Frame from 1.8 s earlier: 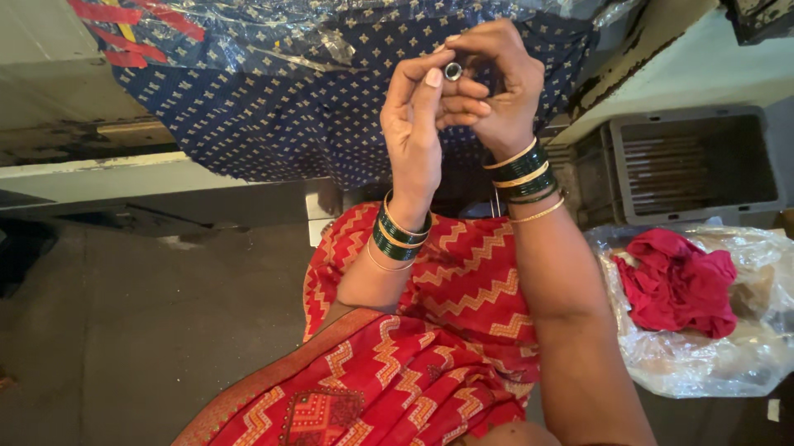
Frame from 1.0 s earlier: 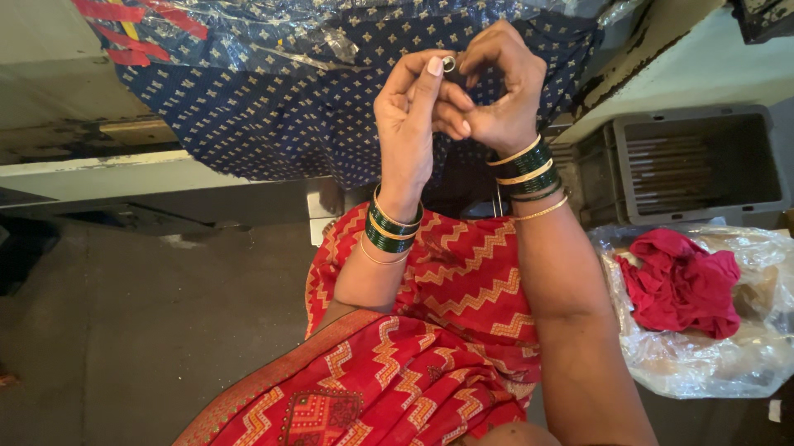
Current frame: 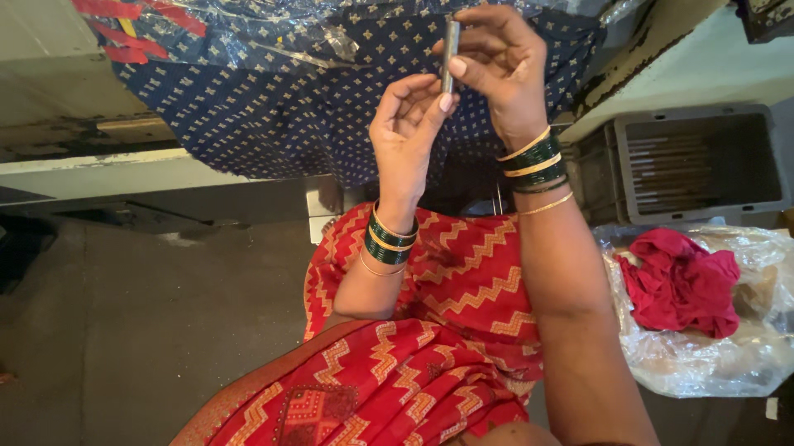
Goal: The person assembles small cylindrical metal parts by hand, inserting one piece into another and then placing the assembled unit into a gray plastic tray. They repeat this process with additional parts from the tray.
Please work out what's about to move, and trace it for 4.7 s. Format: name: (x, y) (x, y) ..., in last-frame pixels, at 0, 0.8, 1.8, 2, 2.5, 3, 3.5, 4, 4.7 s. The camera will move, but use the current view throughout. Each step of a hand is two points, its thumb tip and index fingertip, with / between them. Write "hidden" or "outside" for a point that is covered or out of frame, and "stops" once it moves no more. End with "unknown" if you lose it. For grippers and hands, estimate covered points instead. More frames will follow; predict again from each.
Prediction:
short shiny metal cylinder with a hollow end: (449, 58) (429, 66) (443, 54) (442, 56) (424, 73) (430, 74) (428, 76) (429, 81) (437, 84)
left hand: (442, 101)/(432, 77) (415, 102)/(424, 84) (409, 124)/(436, 73) (411, 120)/(433, 79) (415, 108)/(419, 90) (416, 107)/(419, 88) (410, 104)/(415, 85) (413, 106)/(420, 93) (420, 108)/(424, 92)
right hand: (450, 63)/(463, 16) (437, 109)/(445, 14) (446, 92)/(454, 19) (442, 97)/(453, 19) (430, 116)/(434, 26) (449, 63)/(459, 13) (449, 67)/(462, 11) (452, 59)/(464, 16) (451, 53)/(452, 43)

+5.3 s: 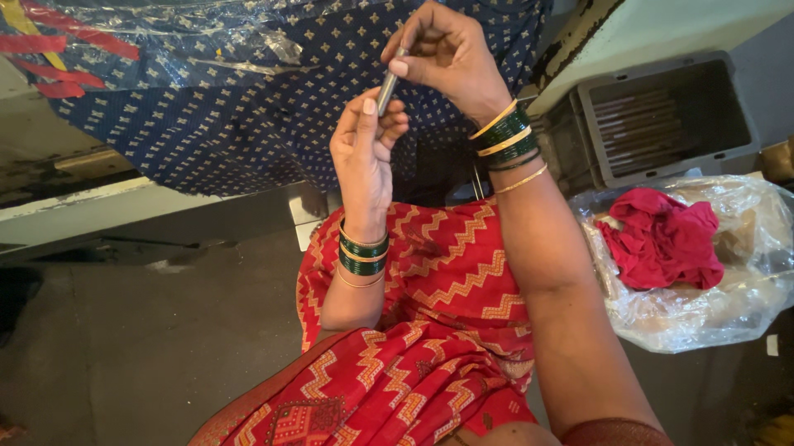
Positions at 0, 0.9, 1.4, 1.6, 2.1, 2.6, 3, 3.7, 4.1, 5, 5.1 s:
short shiny metal cylinder with a hollow end: (390, 84) (383, 79) (391, 93) (396, 94) (394, 102) (396, 77) (390, 85) (387, 80) (397, 68) (396, 91) (396, 89)
left hand: (366, 105)/(383, 92) (358, 101)/(366, 80) (407, 117)/(379, 74) (415, 120)/(385, 72) (412, 119)/(390, 82) (377, 106)/(362, 69) (378, 105)/(361, 65) (379, 105)/(357, 67) (385, 109)/(354, 65) (395, 110)/(364, 67) (395, 109)/(364, 66)
right hand: (396, 64)/(409, 49) (398, 76)/(395, 47) (399, 88)/(384, 73) (403, 90)/(386, 74) (402, 92)/(388, 75) (410, 80)/(406, 35) (398, 96)/(390, 70) (386, 94)/(380, 73) (395, 76)/(390, 56) (403, 87)/(388, 73) (400, 87)/(386, 71)

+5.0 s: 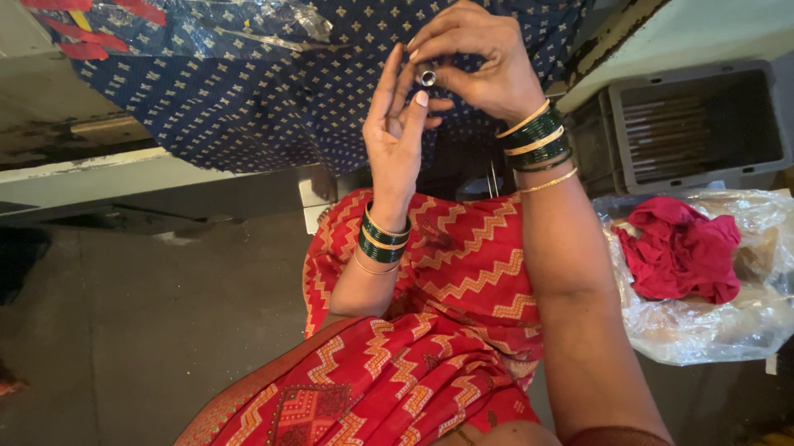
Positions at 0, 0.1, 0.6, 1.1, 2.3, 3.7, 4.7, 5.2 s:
short shiny metal cylinder with a hollow end: (426, 76) (426, 73) (452, 21) (469, 24) (448, 41) (447, 58) (423, 65) (470, 24)
left hand: (422, 95)/(395, 48) (423, 95)/(395, 47) (433, 98)/(416, 51) (457, 111)/(443, 59) (450, 122)/(429, 68) (418, 89)/(439, 74) (410, 82)/(425, 76) (422, 97)/(433, 75)
right hand: (433, 71)/(420, 55) (430, 72)/(418, 53) (444, 47)/(452, 13) (463, 34)/outside (437, 40)/outside (443, 102)/outside (424, 107)/(424, 26) (449, 57)/outside

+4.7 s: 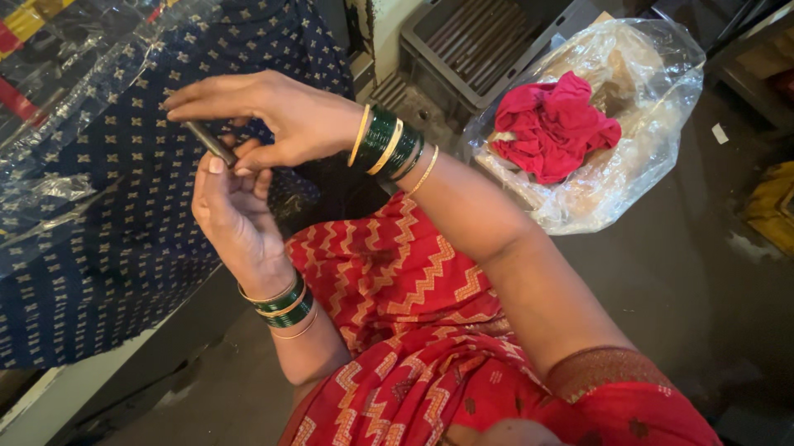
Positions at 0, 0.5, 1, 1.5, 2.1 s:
short shiny metal cylinder with a hollow end: (210, 141) (206, 88) hidden hidden hidden
left hand: (210, 163)/(224, 145) (234, 165)/(233, 137) (296, 158)/(305, 142) (284, 154)/(287, 134) (224, 77)/(190, 54)
right hand: (246, 170)/(174, 115) (223, 120)/(184, 35) (249, 33)/outside (245, 39)/outside (257, 75)/(295, 8)

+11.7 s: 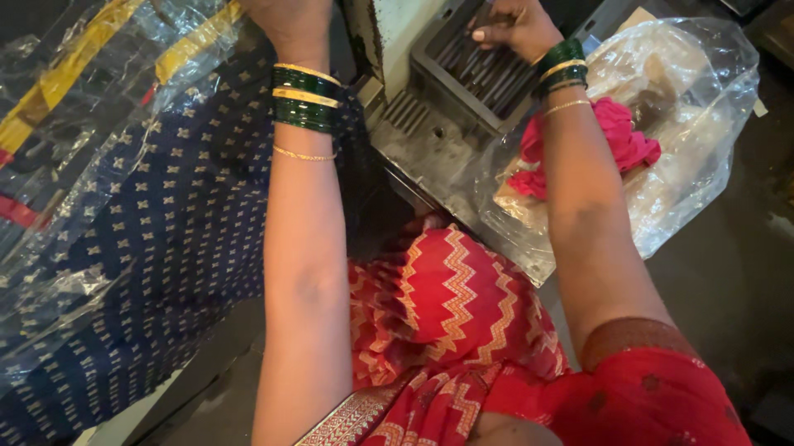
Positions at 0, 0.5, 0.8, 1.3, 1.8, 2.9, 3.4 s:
long dark metal rod: (470, 45) (523, 22) (511, 45) (444, 94) (409, 160) (394, 147) (336, 162)
right hand: (467, 32)/(464, 20) outside (559, 9)/(544, 7) (479, 57)/(454, 60) (433, 83)/(410, 98) (442, 84)/(422, 85) (411, 97)/(379, 86)

